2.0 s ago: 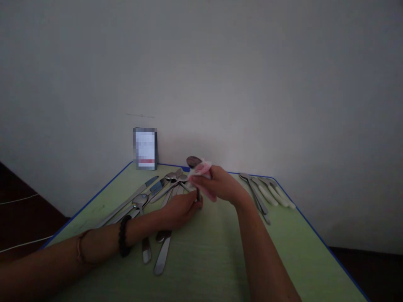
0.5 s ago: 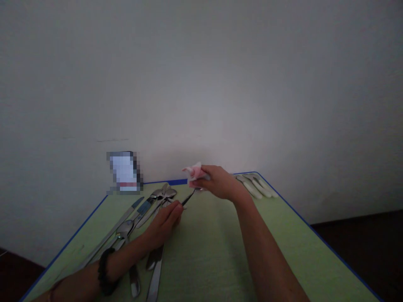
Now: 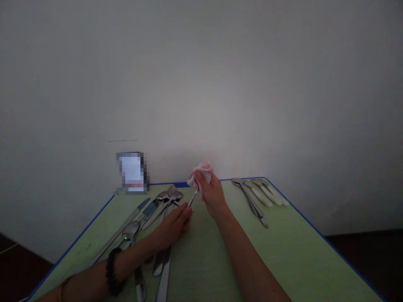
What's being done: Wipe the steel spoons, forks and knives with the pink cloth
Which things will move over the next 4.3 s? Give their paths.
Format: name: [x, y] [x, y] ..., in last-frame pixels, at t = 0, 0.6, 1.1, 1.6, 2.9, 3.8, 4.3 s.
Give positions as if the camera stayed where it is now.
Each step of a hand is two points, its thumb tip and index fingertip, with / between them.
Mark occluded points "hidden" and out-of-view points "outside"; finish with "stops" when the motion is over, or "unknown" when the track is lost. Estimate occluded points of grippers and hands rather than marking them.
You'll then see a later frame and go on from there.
steel spoon: [195, 195] [196, 201] [202, 204] [200, 193] [197, 189] [195, 185] [200, 191]
pink cloth: [201, 174] [202, 190] [212, 187] [205, 189] [199, 193] [194, 198] [202, 190]
left hand: [192, 206]/[187, 220] [195, 210]/[194, 221] [197, 218]/[198, 231] [196, 210]/[189, 227] [194, 208]/[193, 222] [193, 207]/[192, 222] [191, 204]/[195, 221]
right hand: [197, 170]/[194, 171] [201, 181]/[200, 181] [213, 175]/[210, 180] [206, 177]/[201, 181] [196, 187]/[190, 190] [189, 201]/[184, 202] [203, 183]/[197, 186]

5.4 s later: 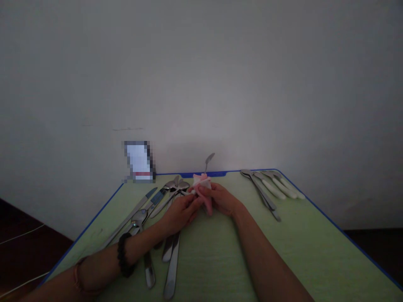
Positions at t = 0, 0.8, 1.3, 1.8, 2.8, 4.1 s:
steel spoon: [202, 179] [210, 189] [201, 182] [204, 185] [205, 186] [204, 181]
pink cloth: [202, 189] [219, 179] [212, 181] [217, 181] hidden [217, 179]
left hand: [204, 198]/[201, 211] [205, 204]/[195, 219] [199, 196]/[201, 207] [199, 197]/[194, 216] [201, 198]/[208, 205] [196, 189]/[197, 202]
right hand: [199, 188]/[192, 190] [220, 165]/[216, 168] [209, 171]/[206, 178] [216, 166]/[215, 174] unknown

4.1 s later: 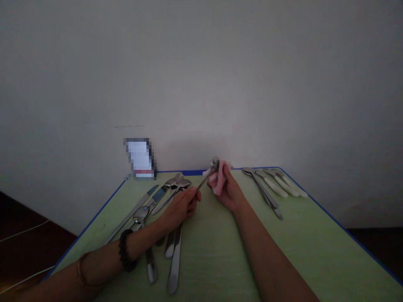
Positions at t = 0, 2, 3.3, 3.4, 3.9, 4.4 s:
steel spoon: [205, 179] [205, 184] [204, 189] [204, 192] [209, 189] [205, 183]
pink cloth: [219, 177] [209, 178] [210, 180] [211, 178] [215, 177] [207, 180]
left hand: [197, 186]/[199, 200] [202, 198]/[201, 203] [205, 202]/[202, 209] [205, 201]/[203, 209] [205, 204]/[200, 214] [202, 202]/[198, 216]
right hand: [221, 162]/[218, 162] [210, 168]/[205, 175] [210, 169]/[206, 175] [211, 168]/[207, 173] [217, 166]/[213, 169] [210, 169]/[205, 180]

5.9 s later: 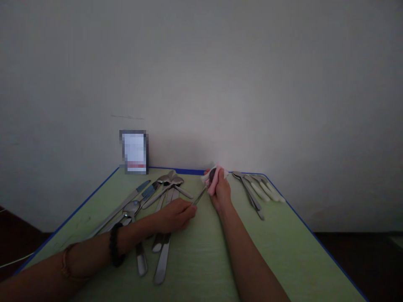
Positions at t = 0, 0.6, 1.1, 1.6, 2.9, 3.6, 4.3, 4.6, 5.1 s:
steel spoon: [203, 191] [203, 185] [204, 192] [204, 187] [204, 192] [203, 191] [202, 184] stops
pink cloth: [214, 179] [208, 183] [213, 180] [210, 181] [213, 179] [212, 180] [207, 183] stops
left hand: [197, 207]/[184, 224] [196, 202]/[185, 221] [198, 208]/[183, 225] [198, 206]/[185, 223] [197, 208]/[182, 224] [198, 205]/[186, 222] [197, 203]/[195, 218] [198, 202]/[194, 212] [196, 202]/[196, 213]
right hand: [220, 166]/[212, 168] [209, 168]/[201, 176] [218, 167]/[212, 171] [210, 168]/[205, 172] [214, 168]/[212, 170] [213, 168]/[209, 169] [205, 172]/[198, 179] [206, 172]/[200, 178] [206, 170]/[201, 177]

